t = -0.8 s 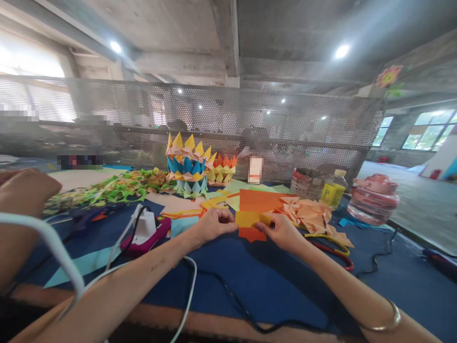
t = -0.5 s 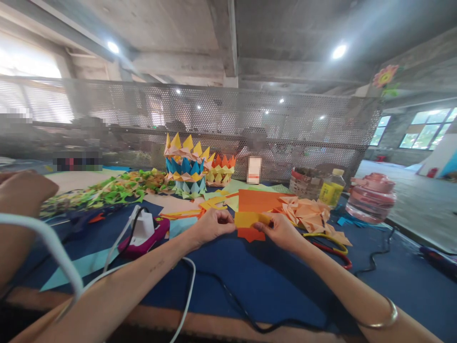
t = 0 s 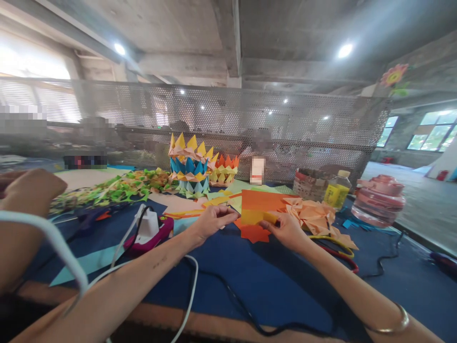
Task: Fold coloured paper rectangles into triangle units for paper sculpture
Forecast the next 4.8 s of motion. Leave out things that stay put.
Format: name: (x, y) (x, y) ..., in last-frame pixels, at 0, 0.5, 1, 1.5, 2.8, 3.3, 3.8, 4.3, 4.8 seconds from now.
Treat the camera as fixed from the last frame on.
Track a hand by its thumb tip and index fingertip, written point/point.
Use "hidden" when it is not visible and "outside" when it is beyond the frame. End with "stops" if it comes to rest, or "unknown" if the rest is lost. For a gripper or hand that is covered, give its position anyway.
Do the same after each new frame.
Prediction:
yellow paper rectangle: (254, 218) (253, 221) (248, 228) (242, 230) (249, 245) stops
left hand: (239, 216)/(239, 214) (241, 220)/(241, 216) (246, 229)/(246, 225) (240, 230)/(241, 218) (244, 270)/(252, 268) (241, 250)/(249, 263) (243, 250)/(252, 259) (245, 254)/(252, 265) (246, 257)/(253, 264)
right hand: (257, 223)/(257, 220) (255, 222)/(258, 228) (251, 230)/(252, 220) (253, 239)/(246, 245) (255, 255)/(264, 258) (257, 255)/(263, 257) (258, 257)/(263, 258) (260, 258)/(264, 258) (263, 253)/(257, 249)

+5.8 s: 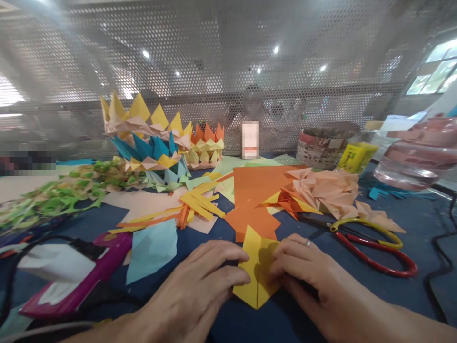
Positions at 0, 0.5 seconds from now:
yellow paper rectangle: (257, 269) (253, 280)
left hand: (224, 276)/(249, 285) (241, 297)/(248, 322)
right hand: (282, 271)/(273, 287) (281, 326)/outside

